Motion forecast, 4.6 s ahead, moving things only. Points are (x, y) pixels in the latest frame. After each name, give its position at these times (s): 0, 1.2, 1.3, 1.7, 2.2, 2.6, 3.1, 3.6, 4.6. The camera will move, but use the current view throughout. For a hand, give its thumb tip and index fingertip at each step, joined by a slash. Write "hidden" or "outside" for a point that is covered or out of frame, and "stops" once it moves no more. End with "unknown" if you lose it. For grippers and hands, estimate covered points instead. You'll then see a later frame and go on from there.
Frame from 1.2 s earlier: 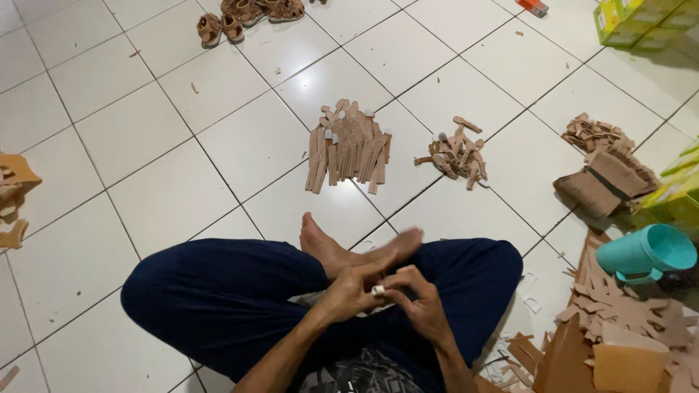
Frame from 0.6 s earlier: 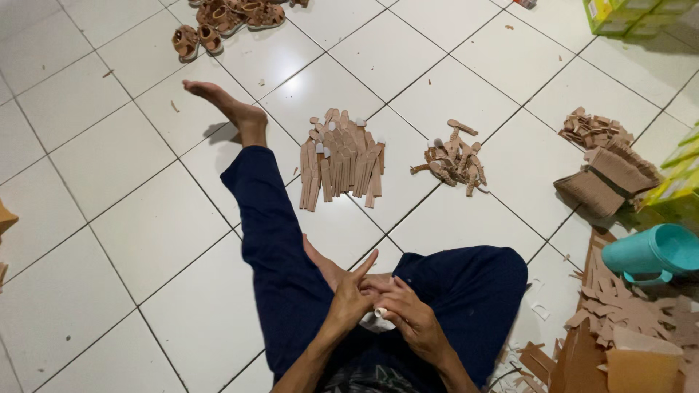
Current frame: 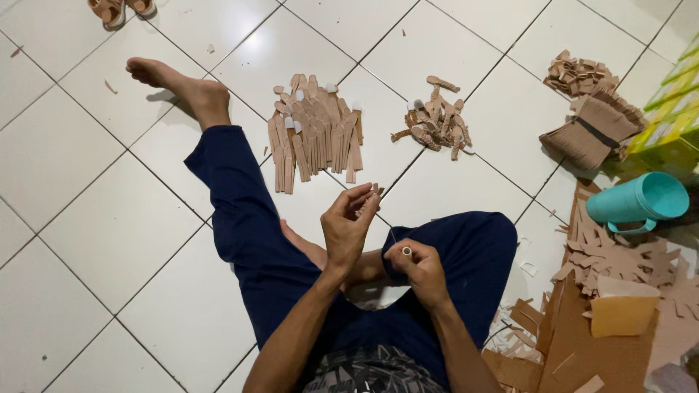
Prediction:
small white thread spool: (407, 252) (406, 235) (414, 233) (401, 261) (455, 183) (423, 190) (409, 172) (401, 183) (405, 187)
braided tan strap: (368, 198) (370, 236) (367, 232) (361, 248) (428, 121) hidden hidden hidden hidden
flat tan slit strap: hidden hidden hidden hidden hidden hidden hidden (281, 150) (354, 223)
left hand: (376, 200)/(371, 187) (375, 243)/(366, 210) (373, 240)/(357, 207) (355, 241)/(365, 235) (343, 238)/(339, 217) (346, 242)/(344, 233) (335, 205)/(332, 198) (291, 161)/(283, 162) (352, 224)/(347, 212)
right hand: (394, 248)/(387, 253) (385, 233)/(383, 223) (390, 232)/(388, 226) (378, 262)/(377, 257) (429, 176)/(438, 167) (410, 179)/(408, 179) (398, 167)/(399, 161) (393, 183)/(397, 175) (364, 214)/(363, 212)

